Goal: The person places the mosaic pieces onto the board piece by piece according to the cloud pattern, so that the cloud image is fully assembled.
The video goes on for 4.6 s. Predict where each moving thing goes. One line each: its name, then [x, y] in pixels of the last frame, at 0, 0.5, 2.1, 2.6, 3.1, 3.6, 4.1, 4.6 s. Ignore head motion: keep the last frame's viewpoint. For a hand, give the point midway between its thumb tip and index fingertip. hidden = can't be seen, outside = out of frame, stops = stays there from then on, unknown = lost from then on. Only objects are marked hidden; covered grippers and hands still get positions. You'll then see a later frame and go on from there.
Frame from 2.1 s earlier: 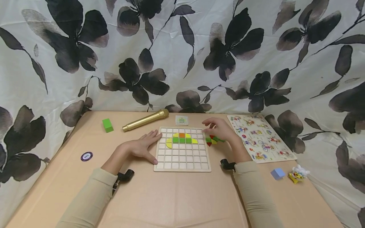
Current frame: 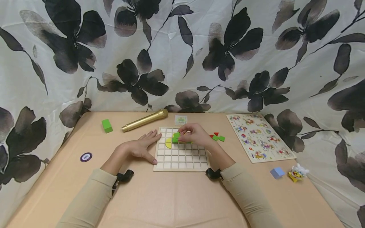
green square tile: [177, 136] [175, 143] [175, 146] stops
green square tile: [215, 138] [215, 138] [215, 138] [215, 137] [215, 137] [206, 129] [190, 133] [182, 143]
right hand: [177, 136] [174, 145] [207, 131] [214, 138] [215, 138] [206, 130] [190, 134] [182, 143]

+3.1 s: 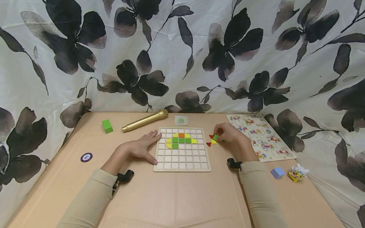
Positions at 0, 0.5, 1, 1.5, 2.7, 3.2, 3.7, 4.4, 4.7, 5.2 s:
green square tile: [216, 137] [206, 129] [190, 133] [182, 143] [182, 146] stops
green square tile: [222, 138] [222, 138] [222, 138] [222, 138] [222, 138] [222, 138] [221, 138] [220, 136] [214, 130] [201, 131]
right hand: [215, 138] [206, 130] [190, 134] [182, 144] [186, 139] [209, 128] [220, 137] [219, 133] [214, 130] [200, 131]

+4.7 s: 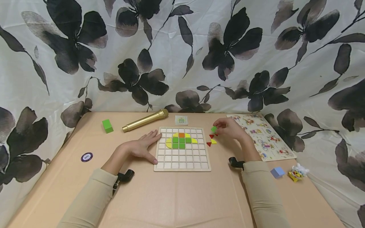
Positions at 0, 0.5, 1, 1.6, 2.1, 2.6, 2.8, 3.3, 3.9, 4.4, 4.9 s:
green square tile: [214, 129] [201, 131] [190, 142] [188, 146] stops
yellow quarter-circle tile: [214, 141] [214, 141] [214, 141] [214, 141] [214, 141] [212, 141] [213, 141] [209, 137] [197, 144] [194, 146] [194, 146]
right hand: [214, 129] [201, 130] [190, 142] [189, 147] [207, 134] [212, 142] [212, 143] [208, 138] [196, 146] [194, 147] [194, 144]

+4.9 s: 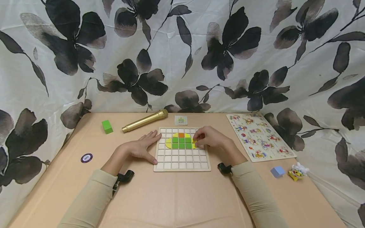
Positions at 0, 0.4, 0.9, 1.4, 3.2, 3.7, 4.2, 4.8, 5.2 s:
red triangle tile: hidden hidden [217, 134] [216, 134] [175, 152] stops
right hand: [194, 143] [204, 128] [215, 133] [215, 136] [174, 154] [174, 155] [189, 134] [209, 134] [209, 138]

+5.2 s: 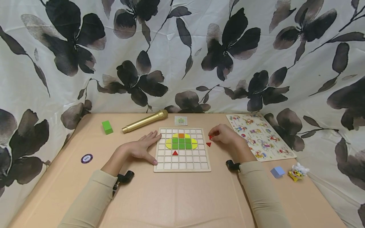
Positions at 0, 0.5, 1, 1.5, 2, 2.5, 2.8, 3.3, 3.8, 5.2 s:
red triangle tile: [211, 136] [209, 134] [198, 136] [186, 146] [181, 153] stops
red triangle tile: [209, 144] [209, 144] [209, 144] [209, 144] [209, 144] [209, 144] [209, 144] [209, 144] [208, 143] [201, 138]
right hand: [209, 138] [208, 136] [196, 138] [185, 147] [180, 155] [180, 155] [187, 141] [204, 135] [208, 145] [200, 140]

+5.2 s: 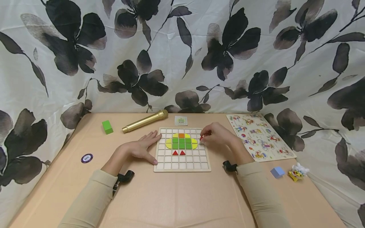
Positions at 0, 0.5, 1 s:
red triangle tile: [201, 138] [189, 151] hidden
right hand: [200, 140] [187, 154] unknown

